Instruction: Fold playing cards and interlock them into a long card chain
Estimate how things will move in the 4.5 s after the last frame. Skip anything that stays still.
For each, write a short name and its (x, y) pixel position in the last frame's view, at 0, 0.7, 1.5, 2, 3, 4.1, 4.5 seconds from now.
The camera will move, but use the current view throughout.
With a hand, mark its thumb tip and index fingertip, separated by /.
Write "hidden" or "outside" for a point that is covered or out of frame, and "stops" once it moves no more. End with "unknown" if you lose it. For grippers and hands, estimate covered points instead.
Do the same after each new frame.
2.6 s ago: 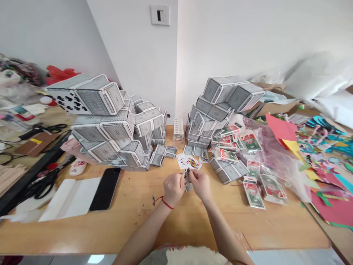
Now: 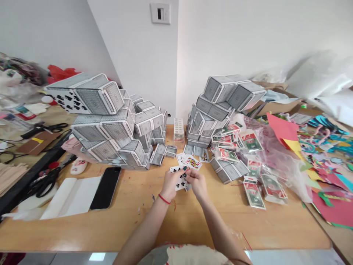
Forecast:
seven of clubs card pair with grey backs: (180, 177) (183, 172) (184, 174) (184, 176) (180, 180) (179, 184) (175, 196)
left hand: (186, 169)/(187, 167) (176, 169)/(176, 162) (178, 170)/(176, 165) (179, 170)/(181, 167) (179, 171)/(182, 167) (179, 175)/(177, 183) (172, 182)/(169, 194)
right hand: (184, 176)/(185, 178) (190, 172)/(189, 163) (191, 171)/(190, 165) (191, 171)/(189, 167) (188, 174)/(184, 178) (182, 180)/(182, 185) (178, 192)/(176, 195)

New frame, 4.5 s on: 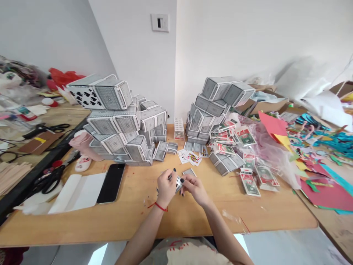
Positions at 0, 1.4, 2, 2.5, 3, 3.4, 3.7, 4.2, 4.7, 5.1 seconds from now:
seven of clubs card pair with grey backs: (179, 183) (185, 168) (181, 162) (181, 160) (180, 163) (179, 162) (180, 162) (180, 163) (180, 163) (181, 160)
left hand: (175, 172)/(173, 182) (179, 166)/(180, 161) (176, 160)/(178, 158) (176, 157)/(179, 156) (177, 157)/(179, 158) (179, 158)/(179, 155) (181, 159)/(182, 159) (179, 158)/(181, 160) (178, 157)/(180, 159) (179, 157)/(180, 155)
right hand: (182, 179)/(179, 183) (189, 166)/(187, 165) (185, 159)/(184, 158) (185, 158)/(184, 156) (184, 160)/(183, 160) (182, 160)/(183, 162) (183, 160)/(184, 162) (182, 160)/(182, 164) (182, 161)/(181, 163) (184, 160)/(183, 160)

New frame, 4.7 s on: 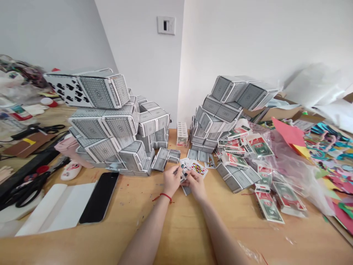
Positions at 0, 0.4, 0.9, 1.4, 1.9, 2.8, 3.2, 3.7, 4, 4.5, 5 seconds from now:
seven of clubs card pair with grey backs: (184, 176) (184, 172) (184, 172) (186, 170) (188, 174) (191, 172) (189, 175) stops
left hand: (181, 168)/(183, 170) (182, 168)/(184, 166) (179, 168)/(181, 168) (179, 170)/(181, 161) (183, 171)/(187, 166) (188, 180)/(190, 181) (186, 183)/(188, 183) (184, 184)/(185, 185) stops
right hand: (186, 174)/(185, 176) (189, 173)/(187, 172) (188, 173)/(189, 169) (191, 171)/(190, 167) (192, 171)/(187, 169) (194, 170)/(191, 166) (193, 172)/(190, 167) (190, 173)/(189, 166) (190, 173)/(189, 166) (190, 173)/(189, 166) (190, 177)/(190, 169)

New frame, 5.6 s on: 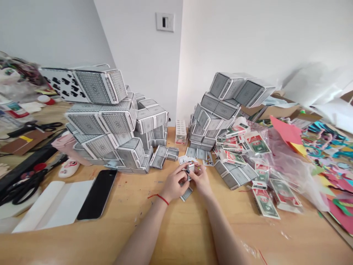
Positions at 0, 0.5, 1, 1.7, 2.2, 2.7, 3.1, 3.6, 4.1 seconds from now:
left hand: (187, 182)/(187, 185) (186, 172)/(187, 175) (186, 182)/(187, 171) (184, 178)/(185, 163) (182, 179)/(184, 163) (181, 180)/(185, 164) (180, 179)/(184, 164) (178, 176)/(183, 163) (181, 178)/(186, 165)
right hand: (189, 172)/(194, 165) (185, 179)/(191, 161) (184, 181)/(190, 163) (192, 170)/(188, 171) (191, 173)/(189, 175) (191, 171)/(187, 173) (191, 170)/(187, 172) (186, 175)/(184, 167) (186, 175)/(184, 173)

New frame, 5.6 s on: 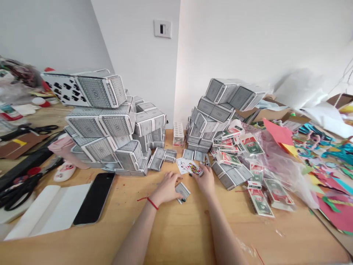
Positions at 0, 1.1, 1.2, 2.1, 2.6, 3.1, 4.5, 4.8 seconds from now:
colourful face card: (195, 169) (193, 168) (193, 168) (187, 172) (190, 170) (200, 169) (183, 172) (183, 174)
left hand: (182, 200)/(183, 181) (183, 179)/(182, 174) (183, 179)/(183, 175) (178, 178)/(176, 169) (179, 182)/(178, 175) (179, 184)/(176, 176) (177, 172)/(178, 171) (176, 173)/(177, 174)
right hand: (193, 173)/(198, 164) (198, 169)/(202, 164) (194, 173)/(199, 166) (191, 178)/(194, 166) (196, 172)/(195, 172) (210, 170)/(208, 167) (190, 173)/(188, 175) (190, 172)/(188, 177)

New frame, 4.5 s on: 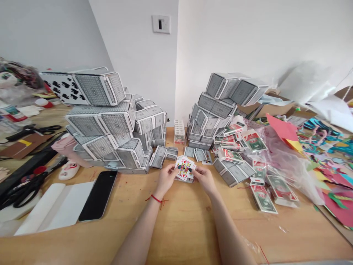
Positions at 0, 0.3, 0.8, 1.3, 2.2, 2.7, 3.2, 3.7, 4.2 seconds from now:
red face card: (188, 177) (191, 175) (190, 174) (190, 173) (190, 173) (190, 173) (178, 173) stops
left hand: (179, 169)/(179, 168) (177, 170)/(179, 171) (178, 171)/(179, 172) (177, 173)/(179, 174) (177, 173)/(178, 176) (178, 173)/(178, 176) (178, 172)/(180, 173) stops

